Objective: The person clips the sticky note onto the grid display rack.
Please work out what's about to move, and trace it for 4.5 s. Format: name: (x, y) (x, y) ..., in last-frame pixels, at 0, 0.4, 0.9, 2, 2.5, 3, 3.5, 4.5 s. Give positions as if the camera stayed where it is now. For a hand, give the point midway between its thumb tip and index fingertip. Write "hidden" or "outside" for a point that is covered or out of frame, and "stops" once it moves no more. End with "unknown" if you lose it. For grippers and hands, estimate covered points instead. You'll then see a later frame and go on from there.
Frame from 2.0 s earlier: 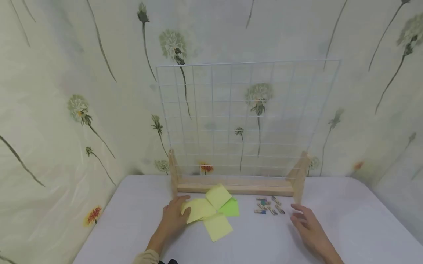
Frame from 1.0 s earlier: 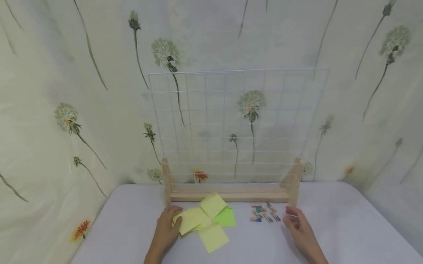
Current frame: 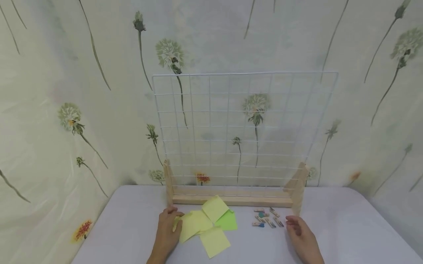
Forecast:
left hand: (192, 215) (191, 214) (191, 213) (190, 211) (190, 210) (191, 209) (188, 208) (188, 206)
right hand: (293, 217) (292, 218) (289, 218) (286, 223) (286, 222) (288, 219) (286, 221) (284, 222)

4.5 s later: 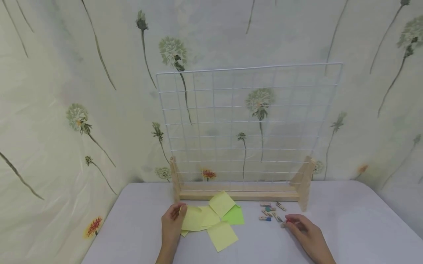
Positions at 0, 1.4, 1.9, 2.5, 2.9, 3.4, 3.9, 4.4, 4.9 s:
yellow sticky note: (191, 219) (193, 209) (194, 203) (194, 198) (195, 194) (195, 187) (192, 177) (192, 168) (191, 161)
wooden clip with red heart: (286, 223) (287, 222) (285, 217) (285, 213) (281, 212) (276, 209) (272, 206) (271, 204) (270, 202)
left hand: (195, 202) (196, 192) (197, 187) (195, 183) (196, 179) (196, 172) (193, 164) (193, 156) (192, 148)
right hand: (291, 216) (293, 215) (292, 211) (292, 208) (288, 207) (284, 205) (281, 203) (280, 201) (280, 200)

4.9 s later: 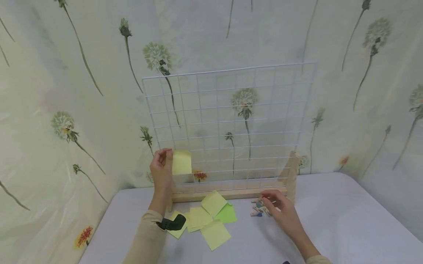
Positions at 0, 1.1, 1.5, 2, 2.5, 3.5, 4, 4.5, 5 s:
yellow sticky note: (181, 162) (183, 147) (183, 144) (183, 141) (183, 139) (186, 135) (187, 134) (185, 133) (186, 130)
wooden clip with red heart: (260, 197) (250, 189) (243, 183) (239, 177) (232, 167) (219, 153) (215, 145) (210, 140) (207, 140)
left hand: (181, 150) (182, 136) (181, 133) (181, 130) (182, 128) (185, 124) (185, 123) (184, 121) (185, 118)
right hand: (268, 194) (258, 185) (254, 180) (247, 174) (241, 165) (228, 151) (224, 142) (220, 137) (217, 137)

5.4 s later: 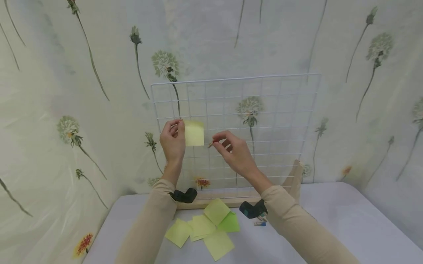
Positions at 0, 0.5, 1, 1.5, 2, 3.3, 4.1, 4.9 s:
wooden clip with red heart: (211, 144) (209, 135) (205, 124) (204, 120) (199, 119) (194, 115) stops
right hand: (222, 141) (219, 132) (215, 123) (215, 118) (211, 118) (203, 111) stops

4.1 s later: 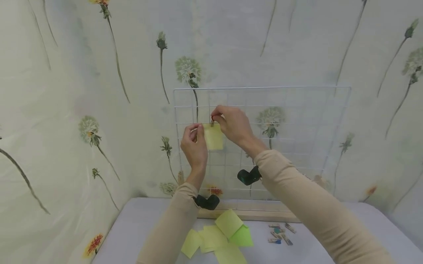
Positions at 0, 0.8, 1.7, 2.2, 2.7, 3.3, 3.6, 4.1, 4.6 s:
left hand: (209, 125) (210, 125) (211, 127) (211, 128) (209, 129) (207, 133) (209, 136) (209, 141) (213, 146)
right hand: (220, 118) (221, 117) (234, 130) (239, 135) (245, 140) (250, 146) (253, 151) (258, 160) (264, 169)

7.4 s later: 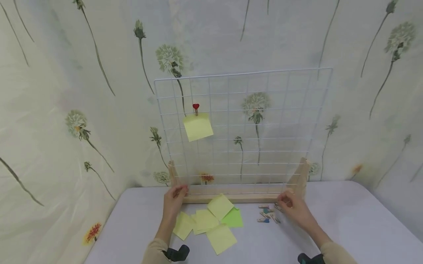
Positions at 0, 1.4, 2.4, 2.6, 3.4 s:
left hand: (196, 185) (192, 206) (194, 208) stops
right hand: (284, 197) (297, 206) (288, 201) (287, 203) (285, 206)

